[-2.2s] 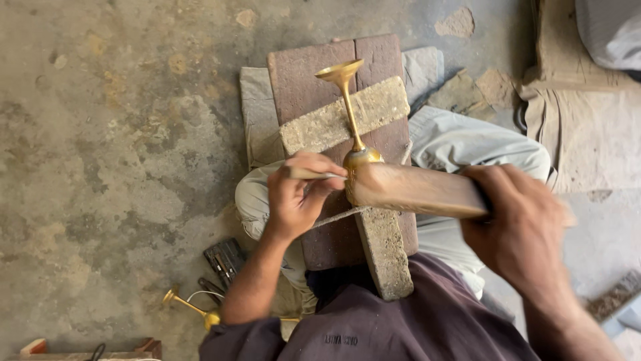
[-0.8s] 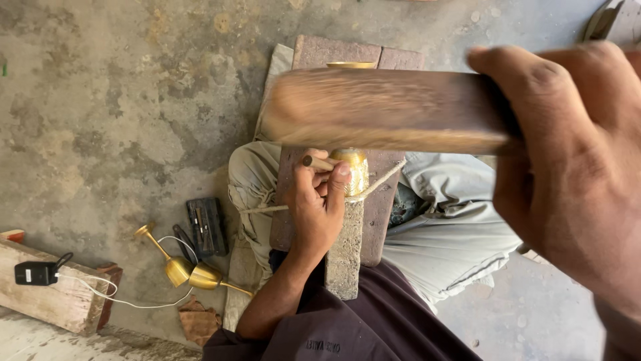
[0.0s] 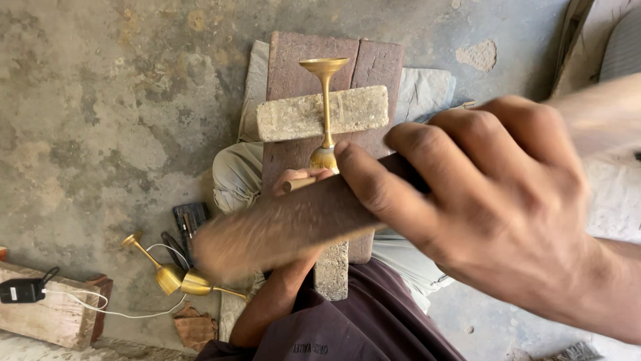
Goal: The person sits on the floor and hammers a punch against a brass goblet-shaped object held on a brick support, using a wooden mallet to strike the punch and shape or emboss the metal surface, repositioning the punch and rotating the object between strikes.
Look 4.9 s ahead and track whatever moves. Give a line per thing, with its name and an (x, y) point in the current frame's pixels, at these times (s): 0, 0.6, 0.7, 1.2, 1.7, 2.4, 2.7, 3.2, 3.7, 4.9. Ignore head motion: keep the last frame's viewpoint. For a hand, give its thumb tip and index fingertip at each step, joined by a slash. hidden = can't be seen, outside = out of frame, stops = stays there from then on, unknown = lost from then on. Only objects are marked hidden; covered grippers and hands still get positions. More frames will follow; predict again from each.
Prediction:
wooden mallet stick: (411, 178) (376, 207) (421, 174) (463, 174) (464, 183) (471, 112) (462, 122) (457, 50) (402, 50) (424, 81)
metal punch: (302, 183) (303, 186) hidden hidden hidden (346, 154) (344, 157) (314, 132) (314, 141) (319, 151)
left hand: (329, 183)/(324, 176) (332, 185)/(324, 177) (333, 186)/(326, 178) (344, 189)/(333, 179) (351, 191)/(331, 179) (354, 167)/(345, 148) (352, 168)/(336, 159) (333, 146)/(319, 144) (337, 150)/(320, 155) (338, 157)/(326, 158)
right hand: (384, 175)/(354, 140) (398, 202)/(368, 149) (410, 176)/(378, 131) (430, 165)/(411, 139) (485, 172)/(464, 116) (485, 127)/(485, 77) (489, 137)/(477, 86) (456, 89)/(463, 30) (455, 63)/(417, 27) (450, 80)/(433, 31)

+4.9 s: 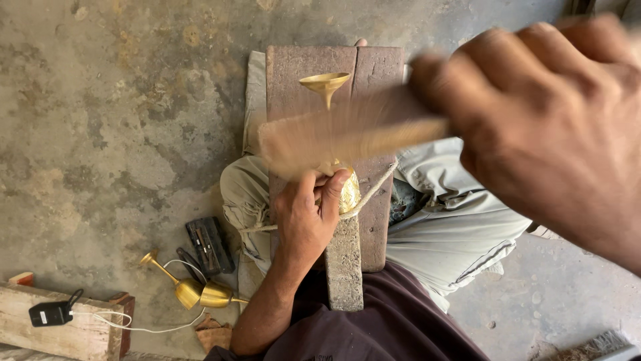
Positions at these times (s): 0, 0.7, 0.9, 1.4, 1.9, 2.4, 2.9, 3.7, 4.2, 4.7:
wooden mallet stick: (426, 110) (492, 167) (547, 146) (526, 171) (444, 131) (446, 128) (484, 146) (502, 205) (481, 188) (521, 187)
metal punch: (324, 171) (294, 171) (274, 164) (342, 160) (346, 161) (348, 162) (374, 143) (396, 177) (396, 166) (394, 165)
left hand: (344, 177)/(332, 178) (318, 168)/(312, 172) (292, 166)/(279, 158) (354, 180)/(346, 148) (356, 180)/(347, 155) (358, 182)/(341, 164) (376, 168)/(373, 138) (371, 183)/(382, 178) (372, 183)/(385, 170) (368, 178)/(382, 166)
right hand: (452, 107)/(432, 63) (528, 165)/(519, 121) (506, 178)/(534, 152) (486, 216)/(523, 179) (467, 136)/(464, 94) (472, 131)/(469, 101) (468, 190)/(484, 156) (455, 225)/(473, 206) (461, 214)/(480, 188) (463, 211)/(490, 184)

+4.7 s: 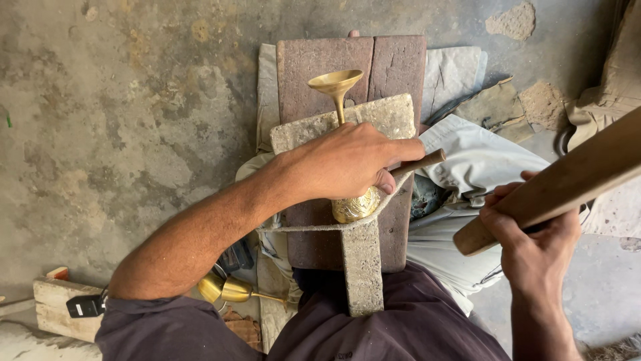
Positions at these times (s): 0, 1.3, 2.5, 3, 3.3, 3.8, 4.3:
wooden mallet stick: (561, 186) (552, 121) (421, 285) (421, 285) (421, 285) (445, 246) (577, 145)
metal punch: (416, 164) (373, 148) (319, 212) (326, 198) (326, 208) (358, 172) (378, 168)
engraved brass goblet: (354, 201) (354, 201) (331, 195) (347, 165) (354, 151) stops
left hand: (388, 178)/(402, 166) (377, 180)/(367, 150) (327, 227)/(321, 218) (336, 211)/(327, 202) (338, 221)/(329, 209) (379, 186)/(363, 159) (391, 187)/(373, 151)
right hand: (493, 212)/(524, 183) (524, 162)/(550, 135) (297, 206)/(328, 167) (326, 191)/(344, 163) (418, 186)/(421, 181) (438, 256)/(449, 240) (510, 173)/(543, 127)

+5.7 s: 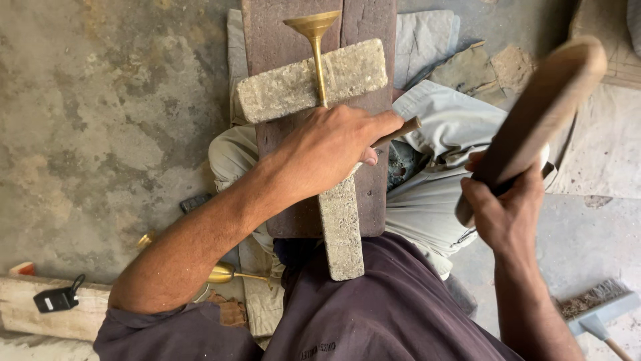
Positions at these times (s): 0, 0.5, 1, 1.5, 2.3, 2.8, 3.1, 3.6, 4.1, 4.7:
wooden mallet stick: (526, 130) (501, 153) (470, 162) (472, 136) outside outside (261, 30) (245, 39) (249, 50) (303, 59)
metal punch: (396, 133) (401, 143) (392, 150) (371, 142) (303, 112) (302, 116) (287, 118) (286, 125) (287, 137) (296, 143)
left hand: (380, 156)/(393, 128) (377, 149)/(396, 140) (360, 151)/(393, 141) (364, 165)/(377, 131) (319, 136)/(309, 108) (317, 133)/(309, 117) (306, 130)/(299, 121) (309, 134)/(297, 127) (310, 144)/(300, 140) (320, 152)/(310, 149)
right hand: (473, 182)/(493, 150) (462, 193)/(491, 163) (479, 192)/(502, 169) (506, 172)/(522, 131) (500, 100)/(490, 53) outside (362, 4)/outside (338, 0)/outside (334, 19)/outside (393, 44)/(356, 15)

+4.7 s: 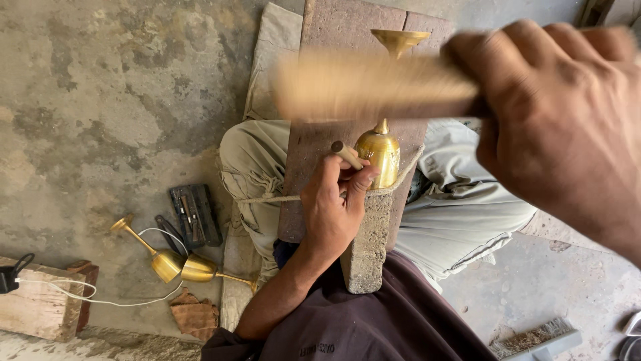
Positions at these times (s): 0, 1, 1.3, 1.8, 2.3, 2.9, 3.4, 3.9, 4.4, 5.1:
wooden mallet stick: (441, 88) (551, 112) (593, 88) (573, 92) (567, 126) (549, 178) (548, 181) (547, 169) (546, 121) (534, 47)
metal punch: (350, 156) (392, 127) (402, 127) (418, 128) (436, 138) (446, 160) (434, 159) (409, 131) (349, 112) (364, 116)
left hand: (374, 170)/(360, 164) (407, 151)/(393, 118) (408, 153)/(401, 111) (413, 158)/(417, 118) (423, 153)/(436, 135) (424, 164)/(455, 148) (417, 168)/(443, 149) (407, 151)/(410, 128) (371, 134)/(359, 110) (376, 144)/(370, 116)
right hand: (490, 88)/(463, 55) (570, 145)/(587, 102) (543, 140)/(584, 97) (532, 142)/(560, 105) (513, 178)/(540, 148) (496, 209)/(531, 191) (511, 209)/(542, 202) (548, 205)/(559, 175) (569, 157)/(569, 119) (544, 82)/(536, 68)

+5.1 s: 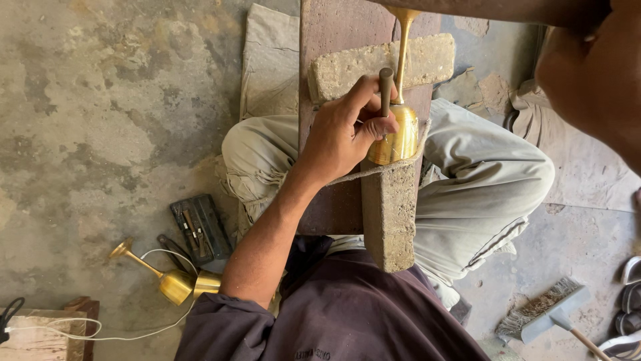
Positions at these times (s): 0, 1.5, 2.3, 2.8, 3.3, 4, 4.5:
wooden mallet stick: (541, 10) (361, 23) (430, 46) (503, 46) outside (428, 22) (447, 14)
metal punch: (386, 95) (358, 127) (371, 141) (336, 115) (364, 97) (362, 121) (368, 122)
left hand: (401, 121)/(391, 95) (379, 134)/(360, 125) (397, 149)/(382, 145) (359, 121)/(341, 112) (391, 116)/(373, 99) (388, 127)/(373, 124) (394, 131)/(379, 127)
right hand: (552, 41)/(546, 28) (464, 4)/outside (484, 37)/(462, 8) (555, 35)/outside (558, 6)/outside outside outside

